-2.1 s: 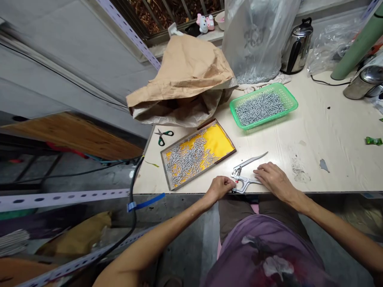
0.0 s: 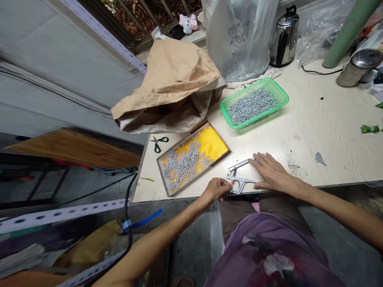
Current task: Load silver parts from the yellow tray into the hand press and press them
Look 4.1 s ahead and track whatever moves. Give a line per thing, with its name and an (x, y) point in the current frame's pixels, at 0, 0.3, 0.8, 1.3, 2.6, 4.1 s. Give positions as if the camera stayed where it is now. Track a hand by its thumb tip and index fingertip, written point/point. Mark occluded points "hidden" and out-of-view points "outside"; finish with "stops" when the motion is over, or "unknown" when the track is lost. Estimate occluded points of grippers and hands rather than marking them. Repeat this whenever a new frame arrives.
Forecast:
silver hand press pliers: (241, 177) (241, 177) (245, 176) (253, 174) (242, 169) (238, 173)
right hand: (255, 184)/(248, 161) (254, 182)/(250, 157) (256, 181)/(256, 171) (260, 180)/(258, 170) (230, 179)/(232, 179) (255, 179)/(254, 182)

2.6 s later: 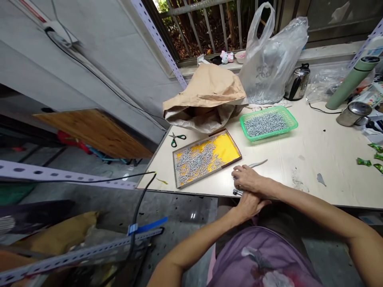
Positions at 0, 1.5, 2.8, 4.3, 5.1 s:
left hand: (268, 202)/(266, 186) (240, 185)/(236, 188) (237, 187)/(235, 188) (268, 199)/(267, 184) (269, 205)/(271, 189)
right hand: (238, 183)/(238, 184) (260, 187)/(259, 190) (258, 187)/(257, 176) (262, 169)/(262, 168) (223, 186)/(221, 182)

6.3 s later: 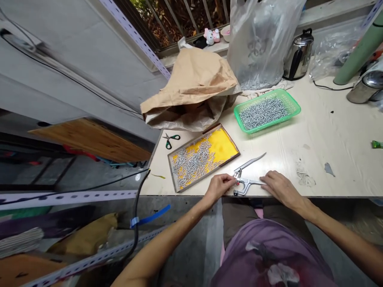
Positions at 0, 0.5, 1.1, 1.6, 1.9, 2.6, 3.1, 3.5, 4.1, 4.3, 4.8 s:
silver hand press pliers: (247, 176) (246, 177) (245, 177) (246, 178) (252, 178) (257, 178) (247, 177) (247, 176) (250, 165) stops
left hand: (237, 178)/(235, 182) (237, 186)/(235, 190) (237, 187)/(235, 192) (235, 186)/(233, 190) (257, 185)/(257, 170) (258, 181)/(256, 177) (275, 207)/(272, 188) (275, 208)/(271, 191) (265, 173)/(265, 164) (220, 152)/(222, 149) (211, 152)/(214, 153)
right hand: (264, 184)/(260, 183) (263, 183)/(261, 187) (260, 189)/(253, 161) (260, 184)/(260, 172) (259, 184)/(260, 173) (265, 178)/(263, 179) (262, 160)/(263, 162) (229, 183)/(232, 185) (246, 119)/(242, 121) (260, 111)/(259, 110) (250, 165)/(248, 167)

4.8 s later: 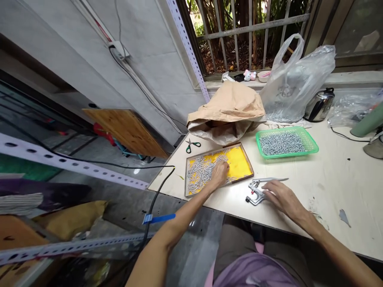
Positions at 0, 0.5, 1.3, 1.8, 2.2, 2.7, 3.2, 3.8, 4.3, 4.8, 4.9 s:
small silver pin: hidden (230, 169) (240, 175) (239, 174) (228, 177) (244, 196) (250, 194) (249, 199) (248, 201) stops
left hand: (226, 167)/(228, 169) (236, 171)/(232, 169) (246, 178)/(239, 178) (238, 172)/(236, 177) (229, 177)/(231, 182) (246, 194)/(243, 197) (250, 193)/(248, 196) (251, 203)/(248, 202) (251, 203)/(248, 203) stops
right hand: (265, 190)/(261, 191) (232, 169)/(233, 170) (241, 173)/(240, 176) (239, 167)/(237, 168) (228, 172)/(226, 178) (255, 194)/(250, 191) (273, 202)/(269, 202) (273, 203)/(270, 204) (274, 203)/(271, 207) (272, 206)/(270, 178) (272, 204)/(269, 179)

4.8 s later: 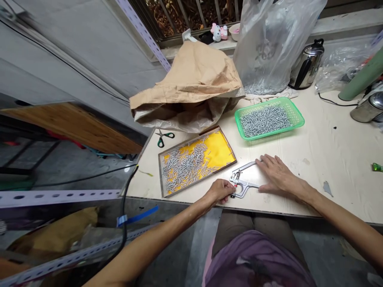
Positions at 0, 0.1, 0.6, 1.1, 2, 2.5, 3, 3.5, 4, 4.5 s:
silver hand press pliers: (245, 179) (245, 179) (246, 180) (254, 179) (256, 178) (244, 180) (239, 181) (245, 182) stops
small silver pin: hidden hidden hidden hidden hidden hidden hidden hidden (224, 165) (234, 188)
left hand: (235, 189)/(234, 191) (235, 190)/(233, 192) (234, 186)/(232, 188) (254, 188)/(259, 169) (257, 187)/(260, 176) (272, 211)/(272, 194) (272, 212)/(271, 190) (212, 152)/(213, 154) (220, 164)/(221, 166) (234, 188)/(232, 192)
right hand: (259, 188)/(255, 161) (259, 187)/(255, 162) (260, 184)/(256, 170) (264, 190)/(260, 172) (264, 185)/(260, 173) (255, 164)/(255, 165) (223, 188)/(221, 190) (269, 112)/(265, 107) (257, 188)/(251, 186) (260, 194)/(253, 191)

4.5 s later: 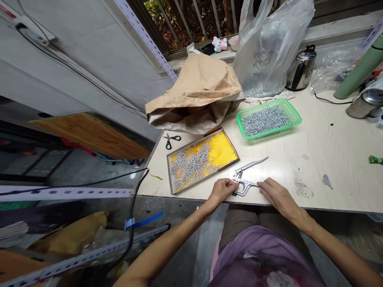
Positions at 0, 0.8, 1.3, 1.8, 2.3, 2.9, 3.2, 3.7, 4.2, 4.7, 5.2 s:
silver hand press pliers: (247, 177) (246, 181) (245, 183) (245, 183) (254, 183) (255, 187) (256, 184) (245, 181) (244, 179) (246, 181) (245, 178)
left hand: (238, 184)/(236, 188) (238, 194)/(236, 197) (238, 194)/(236, 197) (236, 193)/(235, 198) (256, 190)/(258, 175) (258, 191)/(255, 189) (258, 191)/(259, 179) (272, 207)/(271, 191) (269, 200)/(270, 185) (210, 157)/(213, 160) (224, 168)/(226, 168)
right hand: (262, 188)/(256, 186) (265, 189)/(258, 190) (260, 193)/(253, 166) (260, 189)/(255, 172) (263, 192)/(257, 173) (264, 190)/(264, 193) (264, 189)/(262, 178) (254, 165)/(254, 166) (225, 178)/(227, 182) (262, 133)/(258, 129) (262, 184)/(258, 185)

